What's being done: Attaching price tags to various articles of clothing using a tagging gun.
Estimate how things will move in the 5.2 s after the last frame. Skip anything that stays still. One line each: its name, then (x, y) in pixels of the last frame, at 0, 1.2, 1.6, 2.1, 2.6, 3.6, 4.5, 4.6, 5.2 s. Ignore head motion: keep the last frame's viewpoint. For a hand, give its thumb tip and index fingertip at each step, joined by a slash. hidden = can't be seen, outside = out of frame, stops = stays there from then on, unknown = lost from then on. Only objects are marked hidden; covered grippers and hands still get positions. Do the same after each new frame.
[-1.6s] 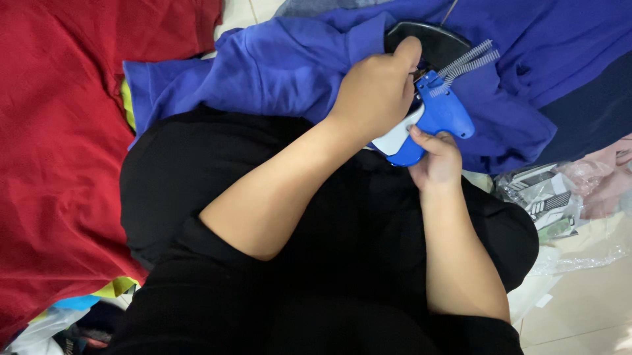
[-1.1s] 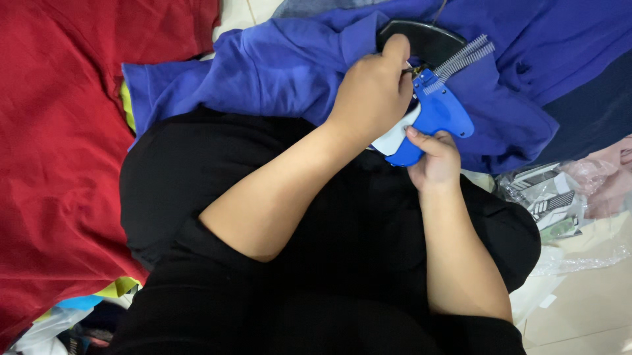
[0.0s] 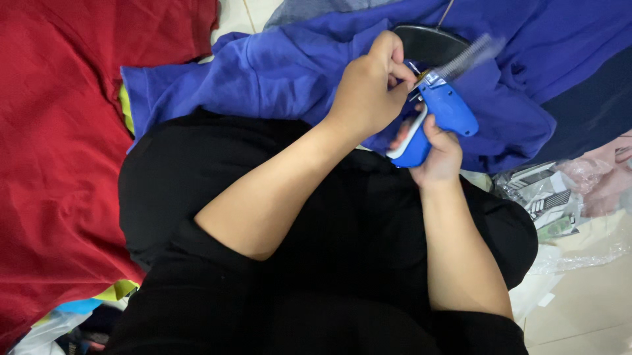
blue and white tagging gun: (437, 111) (484, 142) (609, 161) stops
purple-blue polo shirt on hanger: (306, 74) (307, 69) (468, 88) (472, 117) (520, 227) outside outside stops
navy polo shirt on hanger: (592, 108) (592, 108) (592, 108) (592, 108) (592, 108) (592, 108) outside outside outside
black and white striped price tag: (413, 95) (402, 69) (397, 106) (373, 141) (547, 202) hidden outside stops
left hand: (401, 92)/(397, 71) (394, 73)/(395, 70) (363, 77)/(352, 44) (341, 146)/(343, 129) (282, 214)/(64, 59) outside (247, 172)/(237, 139) (361, 148)/(337, 118) (535, 127)/(462, 125)
right hand: (430, 124)/(416, 115) (473, 154)/(473, 138) (600, 186)/(624, 188) (481, 187)/(499, 178) outside unknown

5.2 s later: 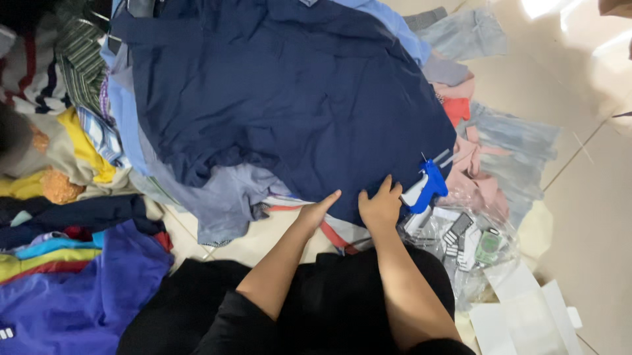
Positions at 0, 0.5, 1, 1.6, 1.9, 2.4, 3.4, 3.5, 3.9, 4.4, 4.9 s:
navy polo shirt on hanger: (296, 99) (303, 104) (299, 103) (293, 87) (293, 86) (296, 84) (312, 107) (314, 110) (313, 110) (300, 115) (229, 214)
gray-blue polo shirt on hanger: (232, 197) (232, 197) (232, 197) (232, 197) (232, 197) (232, 197) (257, 194) (235, 197) (237, 190) (237, 190) (124, 210)
stack of assorted shirts on hangers: (296, 207) (310, 221) (318, 221) (318, 221) (318, 221) (318, 221) (327, 233) (321, 225) (300, 204) (291, 200) (360, 192)
left hand: (344, 198)/(327, 214) (291, 203)/(273, 198) (297, 187)/(291, 188) (115, 105)/(97, 106) (119, 102)/(107, 90) (97, 139)/(121, 130) (284, 195)/(269, 181) (303, 207)/(287, 190) (343, 193)/(325, 193) (322, 218)/(322, 220) (179, 297)/(165, 290)
right hand: (367, 199)/(393, 184) (409, 179)/(434, 184) (407, 166)/(415, 170) (364, 183)/(388, 181) (363, 181)/(388, 180) (369, 179)/(392, 178) (362, 176)/(386, 176) (361, 174)/(385, 174) (361, 172)/(384, 172) (404, 179)/(412, 182) (409, 214)/(413, 212)

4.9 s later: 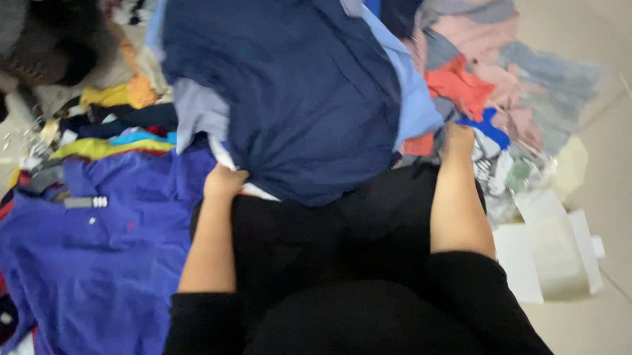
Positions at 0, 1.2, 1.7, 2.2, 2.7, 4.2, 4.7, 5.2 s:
navy polo shirt on hanger: (296, 99) (304, 103) (299, 86) (310, 94) (303, 144) (313, 172) (321, 168) (341, 175)
gray-blue polo shirt on hanger: (199, 110) (219, 145) (306, 105) stops
stack of assorted shirts on hangers: (405, 104) (345, 6) (397, 114) stops
left hand: (245, 177)/(233, 173) (259, 183)/(255, 179) (310, 146)/(298, 120) (270, 81)/(254, 64) (250, 161)/(249, 149) (323, 230)/(324, 219) (327, 229)/(336, 218) (334, 229)/(334, 228)
right hand: (447, 129)/(450, 130) (373, 166)/(402, 145) (328, 133)/(343, 106) (333, 131)/(348, 107) (387, 136)/(392, 127) (342, 207)/(342, 192) (344, 206)/(344, 192) (478, 166)/(481, 161)

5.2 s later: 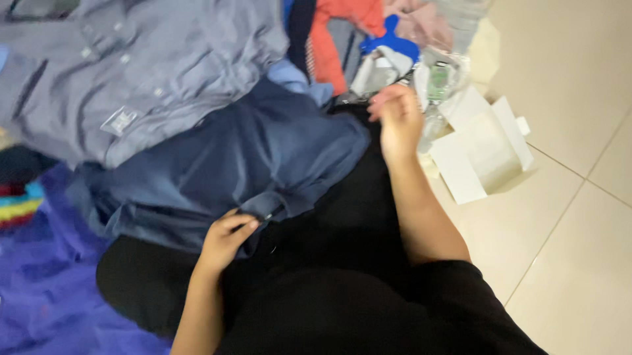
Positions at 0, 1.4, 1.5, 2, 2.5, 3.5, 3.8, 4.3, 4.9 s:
blue and white tagging gun: (392, 47) (392, 47) (392, 47) (392, 47) (392, 47) (376, 117) (282, 224) (283, 225) (272, 226)
navy polo shirt on hanger: (242, 168) (228, 167) (211, 179) (194, 189) (205, 179) (203, 187) (201, 185) (196, 187) (192, 189)
black and white striped price tag: hidden (410, 118) (339, 169) (252, 243) (247, 235) (248, 236) (251, 235) (247, 235) (237, 231)
left hand: (257, 231)/(257, 229) (250, 230)/(246, 233) (245, 232)/(243, 233) (235, 239)/(236, 233) (237, 231)/(236, 232) (236, 229)/(237, 230) (240, 231)/(240, 228) (239, 233)/(238, 230) (229, 239)/(230, 238)
right hand: (381, 108)/(382, 101) (433, 115)/(431, 117) (361, 153)/(356, 155) (253, 228)/(249, 226) (366, 73)/(364, 72) (341, 138)/(354, 111) (262, 254)/(272, 240) (265, 249)/(281, 238) (259, 253)/(267, 237)

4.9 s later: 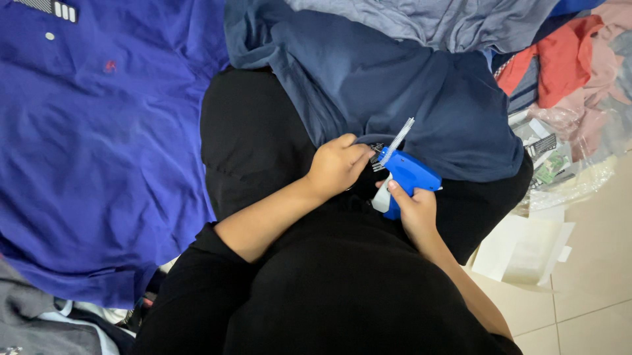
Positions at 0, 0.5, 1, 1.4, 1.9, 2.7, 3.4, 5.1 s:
blue and white tagging gun: (405, 177) (403, 177) (397, 173) (395, 170) (396, 170) (553, 183) (547, 129) (547, 129)
navy polo shirt on hanger: (385, 94) (387, 90) (381, 90) (376, 86) (376, 88) (367, 92) (381, 91) outside
black and white striped price tag: (377, 158) (378, 163) (365, 162) (368, 165) (370, 166) outside stops
left hand: (371, 159)/(369, 158) (373, 162)/(375, 160) (366, 151)/(368, 149) (369, 159)/(369, 154) (370, 158)/(373, 146) (369, 145)/(371, 141) (385, 148)/(387, 146) outside
right hand: (383, 190)/(390, 182) (385, 190)/(392, 177) (384, 180)/(380, 183) (391, 182)/(381, 171) (401, 171)/(382, 170) (546, 188)/(523, 176) (497, 170)/(508, 162) unknown

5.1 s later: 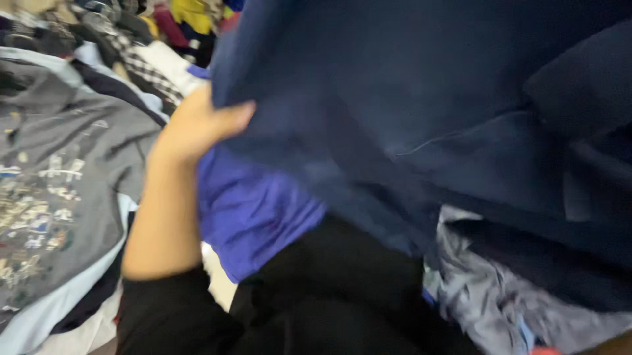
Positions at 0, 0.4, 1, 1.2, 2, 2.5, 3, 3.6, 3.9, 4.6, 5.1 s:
navy polo shirt on hanger: (434, 108) (320, 128) (224, 138) (234, 124) stops
gray-blue polo shirt on hanger: (504, 301) (504, 301) (495, 193) (495, 206) (489, 218) (462, 248) (472, 256) (468, 256) (467, 257) (467, 263) (470, 267)
left hand: (255, 133)/(257, 114) (243, 102)/(221, 62) (302, 195)/(300, 170) (327, 173)/(325, 162) (434, 172)/(441, 165) (435, 283)/(446, 275) (444, 273)/(441, 277) (442, 273)/(442, 276) (442, 279)/(447, 281) (428, 286)/(428, 284) (415, 271)/(419, 268)

